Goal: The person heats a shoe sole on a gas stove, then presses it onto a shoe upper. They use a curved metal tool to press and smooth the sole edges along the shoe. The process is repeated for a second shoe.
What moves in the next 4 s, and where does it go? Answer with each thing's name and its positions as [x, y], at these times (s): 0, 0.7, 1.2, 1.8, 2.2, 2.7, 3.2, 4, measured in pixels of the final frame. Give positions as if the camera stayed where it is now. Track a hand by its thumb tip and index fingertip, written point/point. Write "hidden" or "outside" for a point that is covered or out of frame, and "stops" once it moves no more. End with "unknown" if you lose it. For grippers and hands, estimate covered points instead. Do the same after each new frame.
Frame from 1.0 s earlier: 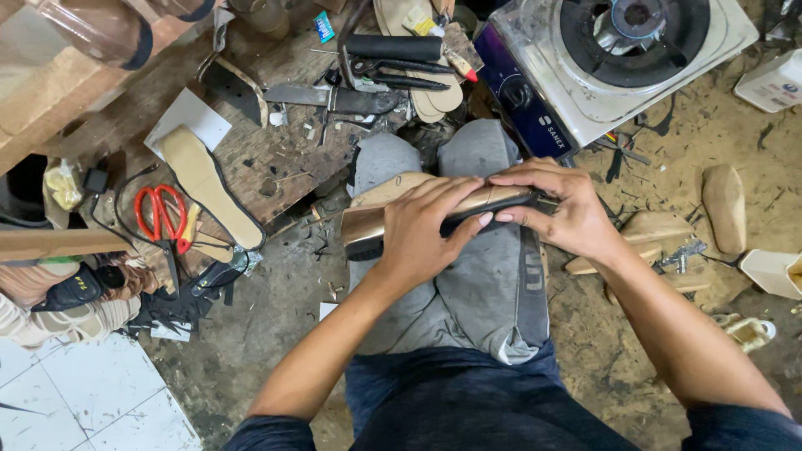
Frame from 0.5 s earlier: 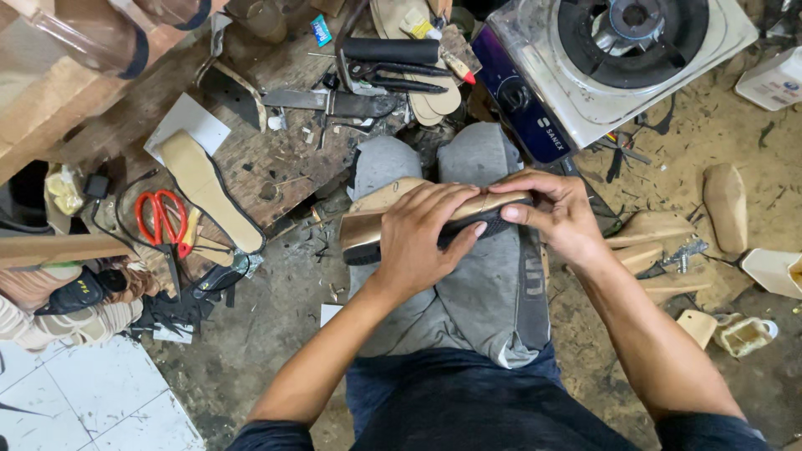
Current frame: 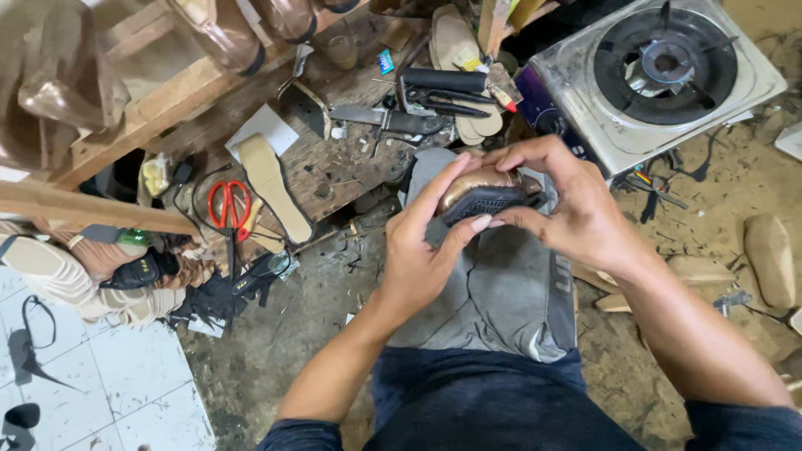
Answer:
bronze shoe with black sole on wooden last: [482, 198] [479, 220] [474, 216] [472, 201] [475, 198] [473, 202] stops
left hand: [481, 218]/[461, 156] [476, 260]/[471, 224] [463, 257]/[457, 211] [440, 231]/[435, 204] [441, 240]/[432, 198] [447, 234]/[437, 195] [487, 238]/[476, 220] [489, 232]/[473, 220]
right hand: [487, 221]/[503, 158] [480, 253]/[488, 237] [476, 253]/[484, 236] [456, 236]/[473, 200] [466, 231]/[473, 216] [484, 240]/[489, 207] [533, 234]/[523, 181] [516, 226]/[515, 175]

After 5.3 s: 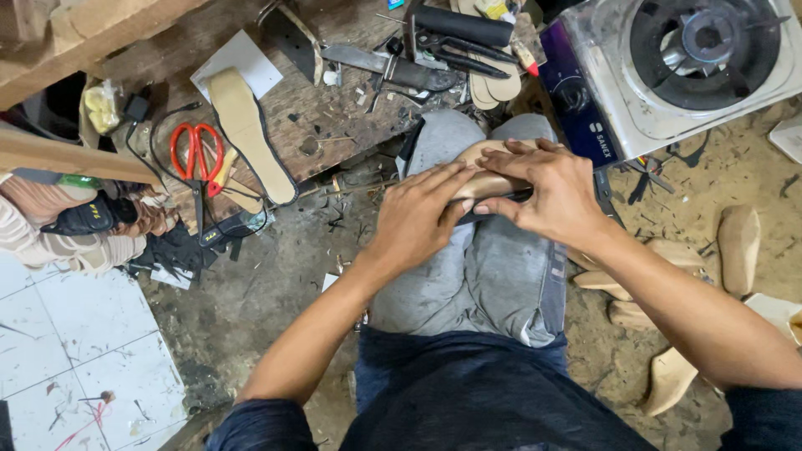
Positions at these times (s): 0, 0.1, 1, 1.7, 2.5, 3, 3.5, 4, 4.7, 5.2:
bronze shoe with black sole on wooden last: [482, 182] [483, 181] [456, 188] [418, 203] [454, 237] [472, 276] [479, 283] [481, 267] [486, 272] [485, 238]
curved metal hammer with black handle: [427, 19] [427, 19] [427, 19] [425, 15] [584, 194] [595, 279] [595, 272] [586, 256] [586, 194] [599, 198]
left hand: [468, 208]/[470, 166] [471, 209]/[475, 166] [327, 125]/[387, 91] [345, 126]/[419, 98] [417, 162]/[455, 156] [493, 179]/[508, 185] [487, 176]/[514, 215] [484, 167]/[513, 208] [497, 183]/[522, 216] [495, 128]/[537, 164]
right hand: [481, 210]/[487, 158] [478, 213]/[486, 160] [486, 214]/[479, 165] [459, 31]/[452, 4] [541, 191]/[539, 147] [578, 268]/[560, 254] [553, 266]/[543, 254] [553, 243]/[545, 235] [531, 216]/[519, 195] [581, 197]/[570, 169]

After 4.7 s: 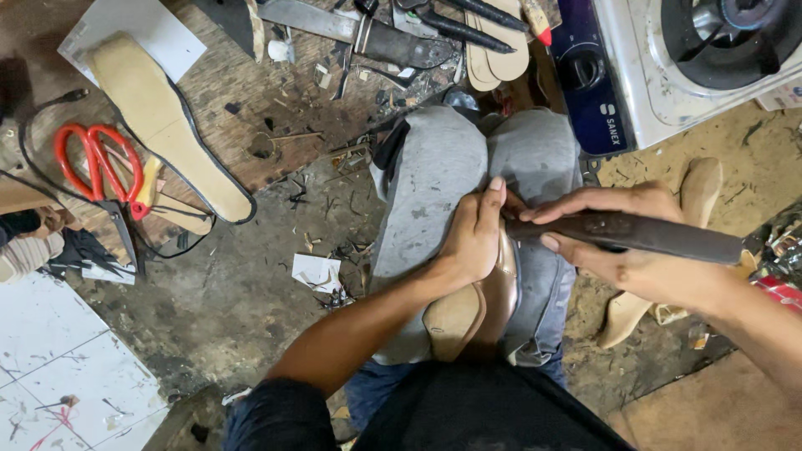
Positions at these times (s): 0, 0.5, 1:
bronze shoe with black sole on wooden last: [485, 286] [498, 281] [589, 297]
curved metal hammer with black handle: [620, 234] [667, 287] [737, 442]
left hand: [498, 184]/[522, 217] [520, 155]/[561, 189] [667, 217]/[687, 227]
right hand: [549, 249]/[534, 221] [618, 245]/[604, 205] [651, 351]/[669, 316]

